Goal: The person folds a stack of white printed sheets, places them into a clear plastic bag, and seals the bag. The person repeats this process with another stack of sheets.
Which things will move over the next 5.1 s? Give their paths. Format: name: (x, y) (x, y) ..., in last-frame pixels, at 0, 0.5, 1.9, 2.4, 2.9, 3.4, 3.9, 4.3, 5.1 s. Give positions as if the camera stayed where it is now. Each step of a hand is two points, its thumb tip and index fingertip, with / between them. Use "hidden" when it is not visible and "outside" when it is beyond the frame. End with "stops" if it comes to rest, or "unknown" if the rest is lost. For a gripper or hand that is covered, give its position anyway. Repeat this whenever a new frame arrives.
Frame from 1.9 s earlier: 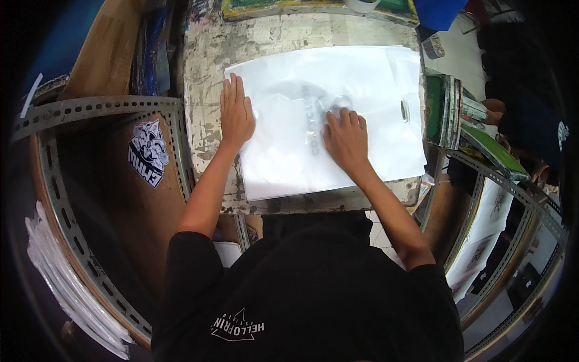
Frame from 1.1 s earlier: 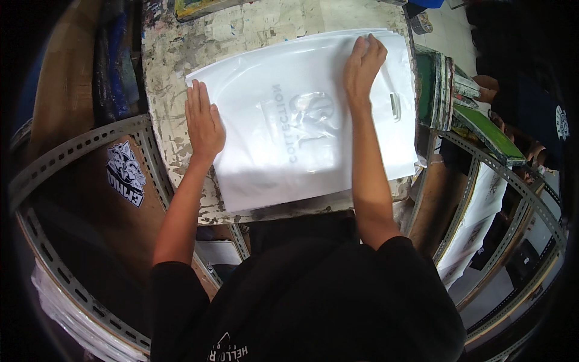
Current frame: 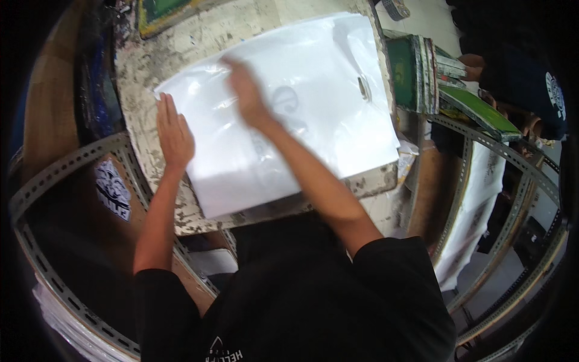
stack of white printed plastic sheets: (280, 116) (280, 116) (280, 116) (280, 116) (280, 116) (289, 111) (282, 103) (289, 82) (289, 82)
left hand: (181, 114)/(169, 94) (190, 130)/(175, 106) (220, 187)/(204, 167) (218, 189)/(203, 168) (215, 186)/(202, 165) (194, 167)/(187, 161) (192, 162)/(197, 158) (239, 222)/(231, 216) (327, 250)/(322, 255)
right hand: (230, 79)/(229, 60) (307, 44)/(304, 28) (321, 96)/(315, 75) (291, 167)/(284, 142) (406, 131)/(403, 117) (390, 132)/(391, 129) (381, 127)/(389, 116) (362, 166)/(357, 157) (266, 276)/(264, 274)

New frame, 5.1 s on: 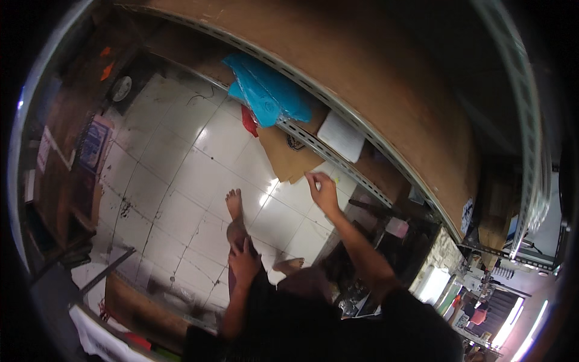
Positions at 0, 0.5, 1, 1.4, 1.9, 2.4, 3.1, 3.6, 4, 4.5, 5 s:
clear plastic bag with blue REA print: (274, 89) (263, 87) (448, 296) (453, 298) (460, 328) (477, 313) (421, 308) (477, 253) (485, 245) (479, 226) (461, 202)
left hand: (260, 257)/(244, 239) (243, 257)/(230, 244) (304, 230)/(281, 207) (420, 278)/(414, 270) (455, 313)/(452, 303) (465, 267)/(465, 245) (426, 279)/(426, 260) (495, 218)/(499, 209) (478, 172)/(477, 163) (453, 219)/(459, 209) (439, 223)/(446, 215)
right hand: (307, 176)/(308, 174) (288, 101)/(295, 103) (453, 283)/(451, 275) (434, 332)/(429, 323) (425, 323)/(438, 318) (455, 341)/(458, 333) (399, 330)/(392, 329) (444, 278)/(434, 263) (464, 278)/(468, 277) (457, 243)/(461, 240) (433, 227)/(426, 229)

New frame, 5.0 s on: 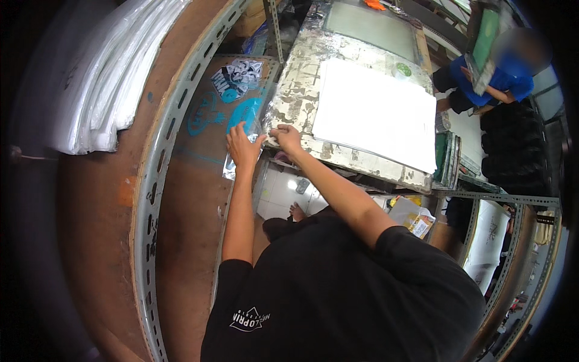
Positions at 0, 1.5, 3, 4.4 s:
left hand: (260, 136)/(247, 128) (239, 153)/(241, 147) (380, 148)/(376, 157) (376, 150)/(368, 158)
right hand: (269, 129)/(277, 127) (232, 103)/(222, 98) (368, 87)/(367, 81) (386, 92)/(383, 93)

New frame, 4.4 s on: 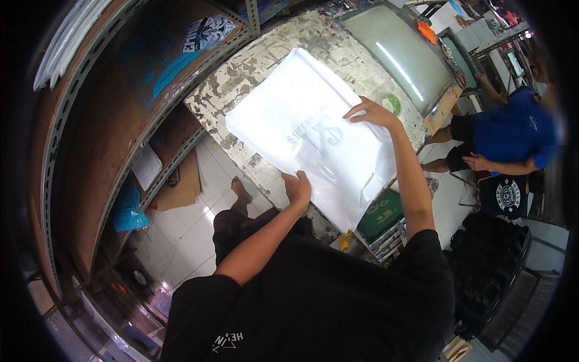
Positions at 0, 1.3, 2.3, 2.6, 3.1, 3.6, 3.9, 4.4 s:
stack of white printed plastic sheets: (315, 138) (322, 140) (316, 187) (313, 182) (296, 175) (319, 193) (308, 183) (277, 173)
clear plastic bag with blue REA print: (161, 62) (161, 62) (167, 59) (195, 65) (214, 79) (218, 91) (214, 106) (217, 96)
left hand: (299, 171)/(290, 174) (341, 118)/(325, 139) (190, 79)/(189, 76) (243, 85)/(244, 83) (258, 79)/(264, 76) (250, 55)/(254, 55) (253, 66)/(261, 63) (245, 83)/(249, 82)
right hand: (353, 120)/(349, 119) (338, 158)/(338, 136) (335, 218)/(339, 207) (328, 226)/(332, 215) (316, 213)/(318, 203) (336, 231)/(340, 224) (333, 222)/(334, 212) (300, 193)/(300, 179)

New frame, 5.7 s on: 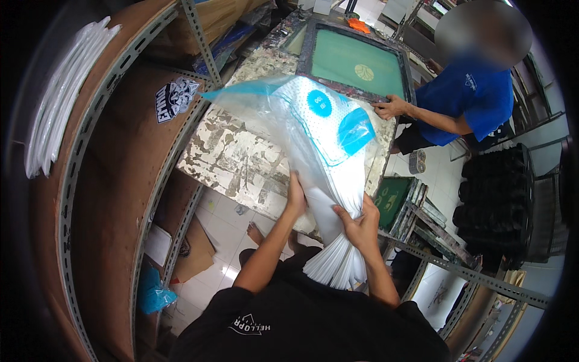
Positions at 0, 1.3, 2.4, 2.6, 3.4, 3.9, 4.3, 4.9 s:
stack of white printed plastic sheets: (338, 181) (326, 181) (313, 174) (311, 171) (298, 171) (298, 173) (302, 173) (302, 173)
clear plastic bag with blue REA print: (303, 125) (322, 139) (302, 149) (300, 147) (299, 146) (296, 147) (302, 151) (303, 150)
left hand: (289, 167)/(307, 166) (282, 213)/(273, 194) (269, 217)/(260, 203) (273, 219)/(267, 207) (268, 163)/(283, 166) (260, 164)/(272, 164) (281, 173)/(277, 167) (281, 176)/(275, 169)
right hand: (338, 208)/(345, 194) (325, 193)/(328, 193) (300, 185)/(307, 173) (298, 181)/(305, 169) (290, 186)/(299, 162) (292, 177)/(298, 161) (320, 179)/(326, 158) (324, 186)/(333, 163)

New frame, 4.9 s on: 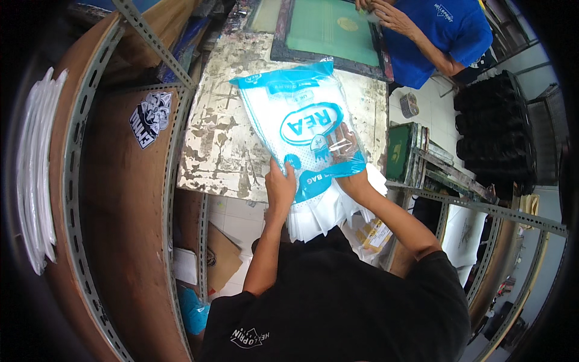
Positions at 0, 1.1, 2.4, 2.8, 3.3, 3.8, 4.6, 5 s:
stack of white printed plastic sheets: (309, 152) (310, 153) (282, 149) (285, 150) (293, 151) (291, 153) (301, 148) (303, 150)
clear plastic bag with blue REA print: (303, 129) (300, 132) (270, 126) (268, 126) (276, 131) (274, 124) (284, 125) (296, 128)
left hand: (288, 162)/(279, 156) (283, 161)/(269, 159) (253, 182)/(232, 183) (252, 185)/(228, 188) (305, 158)/(312, 148) (307, 113)/(330, 110) (334, 150)/(337, 128) (334, 152)/(344, 142)
right hand: (335, 159)/(337, 133) (331, 184)/(331, 173) (336, 163)/(338, 156) (343, 161)/(344, 155) (325, 183)/(325, 169) (323, 129)/(319, 128) (360, 175)/(376, 159) (336, 173)/(346, 164)

